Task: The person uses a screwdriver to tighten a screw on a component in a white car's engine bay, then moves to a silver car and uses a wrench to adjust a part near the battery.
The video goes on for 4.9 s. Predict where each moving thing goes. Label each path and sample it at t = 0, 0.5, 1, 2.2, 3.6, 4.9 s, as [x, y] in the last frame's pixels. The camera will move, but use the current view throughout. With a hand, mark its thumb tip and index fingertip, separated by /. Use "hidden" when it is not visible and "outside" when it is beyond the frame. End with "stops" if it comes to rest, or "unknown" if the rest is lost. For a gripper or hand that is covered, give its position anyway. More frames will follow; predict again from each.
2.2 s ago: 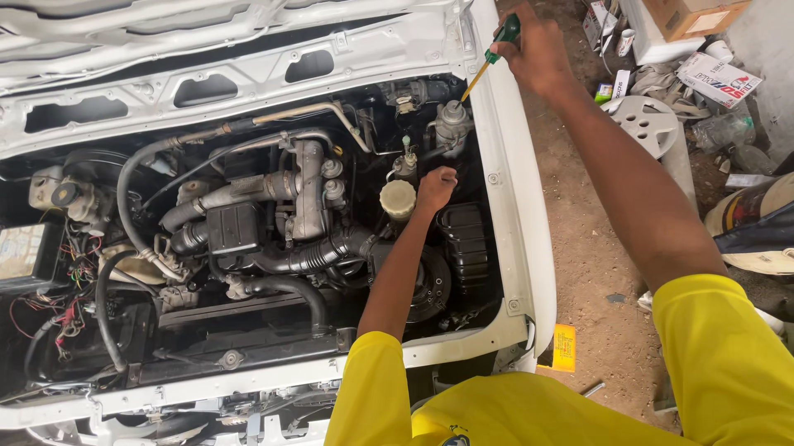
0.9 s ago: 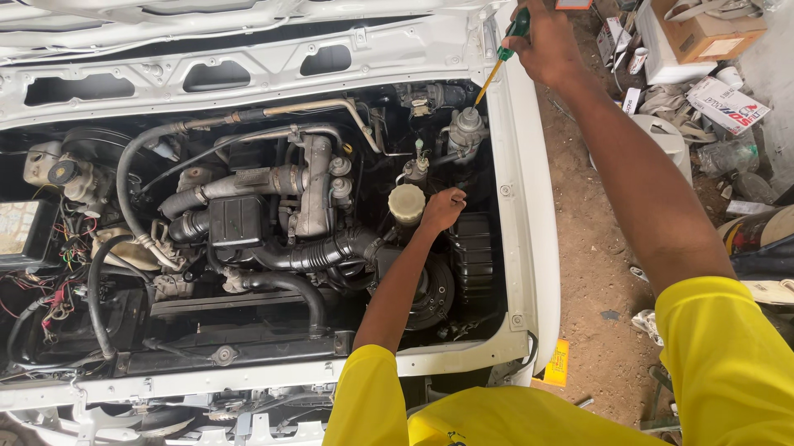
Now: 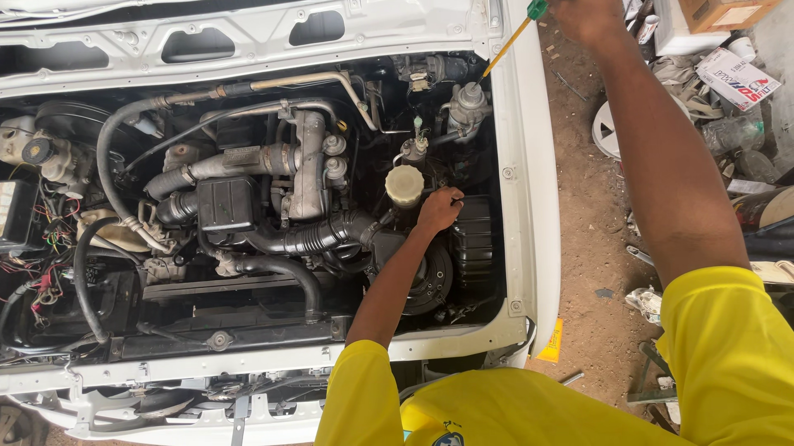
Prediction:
green-handled screwdriver with yellow shaft: [514, 38] [511, 28] hidden [506, 50] [497, 55] [494, 67]
left hand: [460, 204]/[462, 197] [458, 205]/[460, 197] [472, 107]/[464, 70] [508, 60]/[504, 60] [502, 67]/[497, 68] [492, 75]/[490, 73]
right hand: outside/[558, 3] outside unknown

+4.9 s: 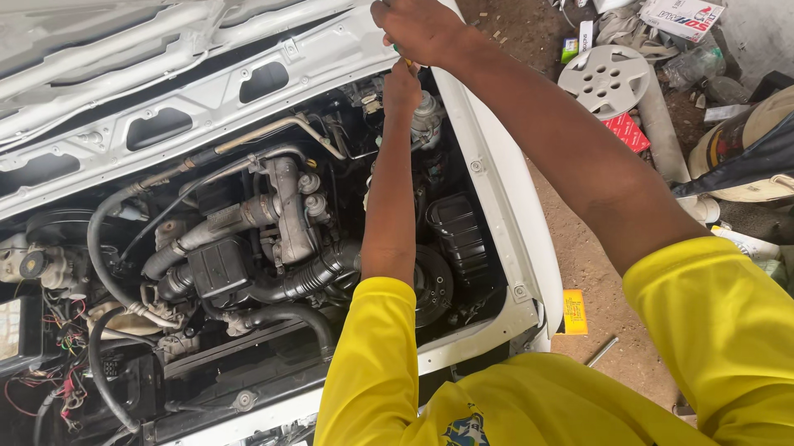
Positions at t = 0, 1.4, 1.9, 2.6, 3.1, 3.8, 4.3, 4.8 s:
green-handled screwdriver with yellow shaft: [408, 59] [455, 404] outside outside outside outside outside outside
left hand: [413, 64]/[412, 63] [457, 382]/[442, 374] outside outside outside outside outside outside
right hand: [393, 30]/[392, 23] outside/[483, 437] outside outside outside outside outside outside

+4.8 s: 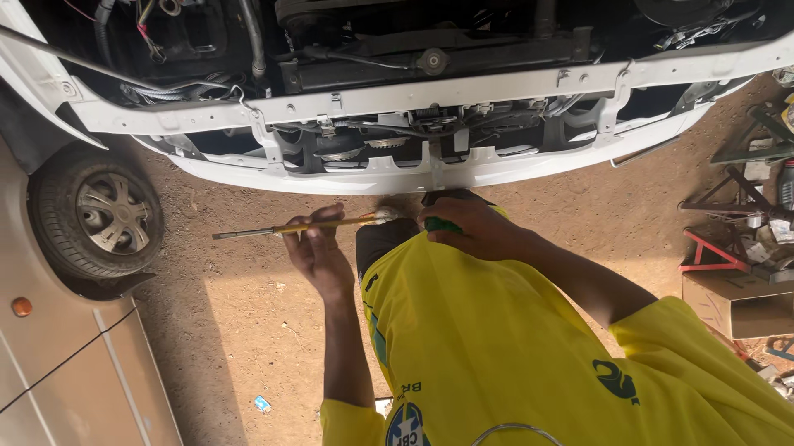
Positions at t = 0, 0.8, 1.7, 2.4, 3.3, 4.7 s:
green-handled screwdriver with yellow shaft: [333, 223] [99, 257] outside outside outside outside
left hand: [312, 226]/[309, 219] [77, 265]/[75, 258] outside outside outside outside
right hand: [433, 237]/[424, 218] [225, 225]/[210, 201] outside outside outside outside

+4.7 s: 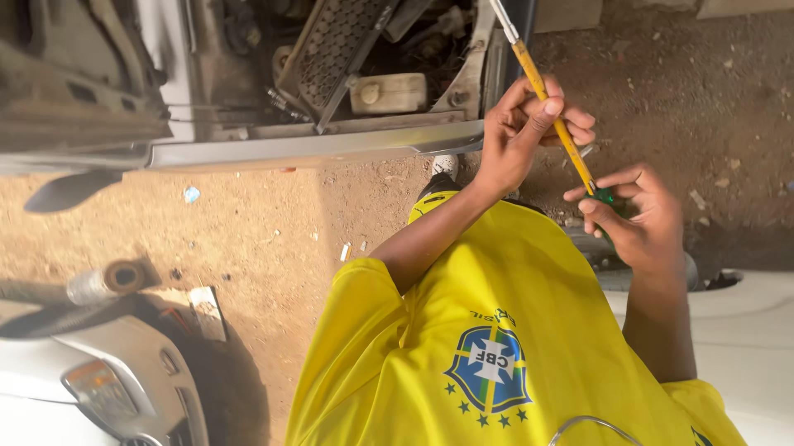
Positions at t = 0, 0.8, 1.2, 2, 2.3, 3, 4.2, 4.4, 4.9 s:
green-handled screwdriver with yellow shaft: [550, 105] [373, 101] [339, 156] [360, 157] [306, 159] stops
left hand: [548, 103]/[557, 95] [372, 93]/[380, 95] [348, 134]/[352, 144] [371, 124]/[347, 134] [372, 86]/[348, 97] [391, 16]/[362, 18] [425, 63]/[416, 78] [418, 57]/[410, 69] outside
right hand: [584, 199]/[601, 183] [478, 156]/[485, 133] [490, 172]/[499, 157] [553, 119]/[560, 107] [628, 50]/[632, 42] outside outside outside outside

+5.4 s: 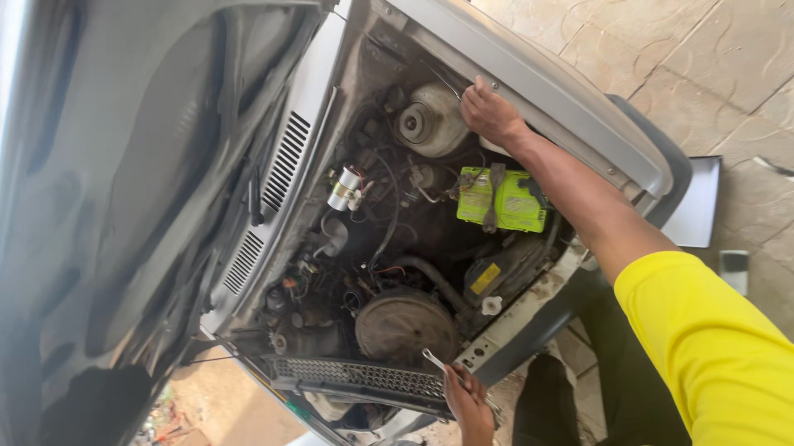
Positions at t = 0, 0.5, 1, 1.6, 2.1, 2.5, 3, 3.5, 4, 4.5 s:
silver ring wrench: [459, 382] [444, 379] [392, 372] outside outside outside outside outside outside outside
orange-handled screwdriver: [454, 89] [470, 76] [440, 329] outside outside outside outside outside outside outside
left hand: [442, 365]/[458, 368] [432, 367]/[446, 371] [390, 358]/[403, 352] outside outside outside outside outside outside outside
right hand: [474, 111]/[472, 96] [483, 110]/[485, 97] [470, 370]/[470, 347] outside outside outside outside outside outside outside

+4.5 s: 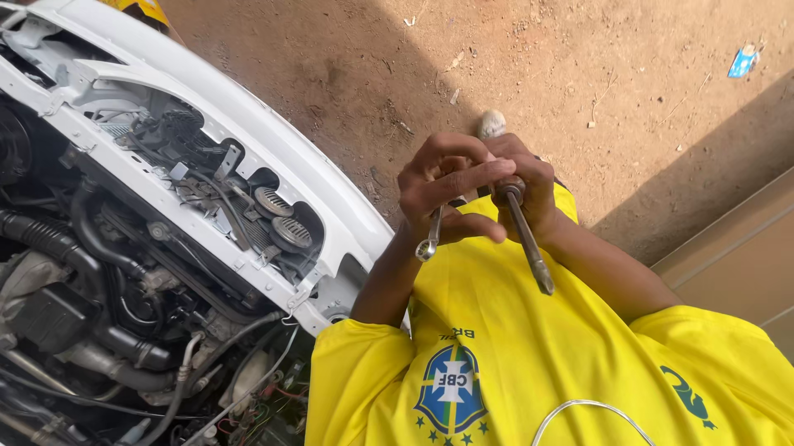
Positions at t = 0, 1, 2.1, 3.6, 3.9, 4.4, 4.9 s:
silver ring wrench: [437, 221] [498, 8] outside outside outside outside outside
orange-handled screwdriver: [521, 225] outside outside outside outside outside outside
left hand: [497, 235]/[507, 170] outside outside outside outside outside outside

